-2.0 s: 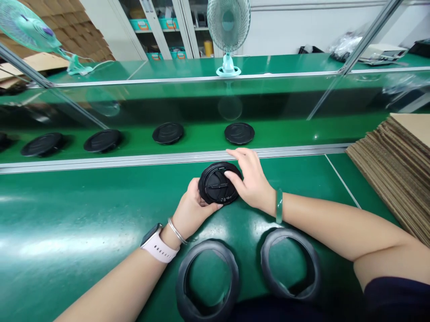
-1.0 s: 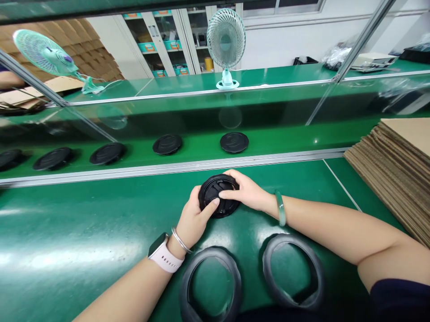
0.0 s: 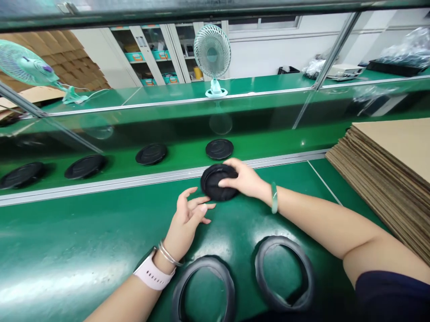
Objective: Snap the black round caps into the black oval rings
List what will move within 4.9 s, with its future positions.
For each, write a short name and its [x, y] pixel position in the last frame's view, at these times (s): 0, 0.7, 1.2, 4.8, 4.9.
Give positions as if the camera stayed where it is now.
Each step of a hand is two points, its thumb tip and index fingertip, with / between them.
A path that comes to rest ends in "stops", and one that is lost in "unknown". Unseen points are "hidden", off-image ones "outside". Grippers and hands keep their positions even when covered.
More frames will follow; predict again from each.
black ring with round cap fitted: [219, 182] [238, 147] stops
black oval ring: [204, 293] [228, 215] [219, 207] stops
left hand: [207, 203]/[198, 191] [237, 289]/[242, 234] [204, 205]/[210, 203] [221, 222]/[213, 212] [221, 223]/[210, 211]
right hand: [223, 181]/[224, 166] [239, 165]/[235, 160] [240, 166]/[234, 162] [301, 129]/[305, 130] [299, 130]/[302, 132]

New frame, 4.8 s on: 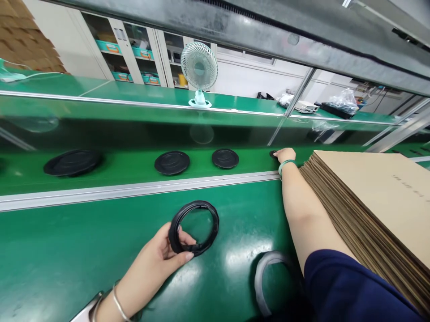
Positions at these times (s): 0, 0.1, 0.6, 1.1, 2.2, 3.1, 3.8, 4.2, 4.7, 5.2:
black oval ring: [194, 228] [193, 227] [190, 223] [189, 224] [190, 227] [190, 224] [194, 237] stops
black round cap: [275, 155] [274, 156] [196, 215] [190, 225] [190, 227] [190, 224] [194, 237] stops
left hand: [194, 249]/[185, 237] [194, 251]/[182, 235] [194, 250]/[180, 227] [195, 247]/[179, 227] [199, 253]/[183, 228] [198, 252]/[180, 224] [192, 243]/[183, 229] stops
right hand: [275, 150]/[278, 151] [274, 151]/[276, 152] [197, 216]/[195, 220] [194, 228]/[188, 234] [194, 230]/[192, 230] [203, 205]/[198, 198] [197, 219]/[194, 216] [199, 218]/[200, 217] [196, 241]/[193, 221] [197, 242]/[193, 224]

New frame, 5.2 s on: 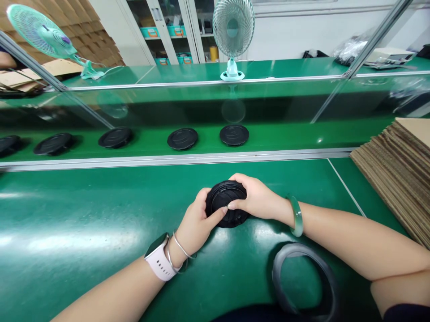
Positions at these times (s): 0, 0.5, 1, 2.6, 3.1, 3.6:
black oval ring: [227, 204] [286, 130] [277, 132] stops
black round cap: [227, 204] [286, 129] [277, 131] stops
black oval ring: [304, 283] [304, 283] [255, 221] [231, 213] stops
left hand: [225, 206]/[220, 193] [238, 257]/[253, 232] [240, 231]/[247, 229] unknown
right hand: [230, 206]/[227, 190] [268, 146]/[272, 132] [250, 162]/[246, 152] unknown

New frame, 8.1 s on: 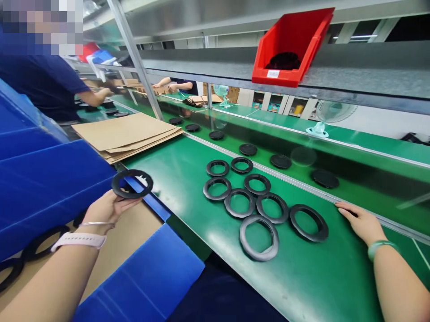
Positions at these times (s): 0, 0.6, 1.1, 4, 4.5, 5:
black oval ring: [132, 183] [227, 215] [264, 238] stops
black oval ring: [259, 238] [259, 238] [298, 249] hidden [311, 258] [311, 258]
bunch of black oval rings: hidden hidden hidden hidden [119, 219] [193, 190]
left hand: [126, 192]/[131, 190] [217, 211]/[215, 214] [253, 207]/[249, 193] unknown
right hand: [340, 209]/[336, 205] [334, 203]/[329, 198] [300, 243]/[287, 216] unknown

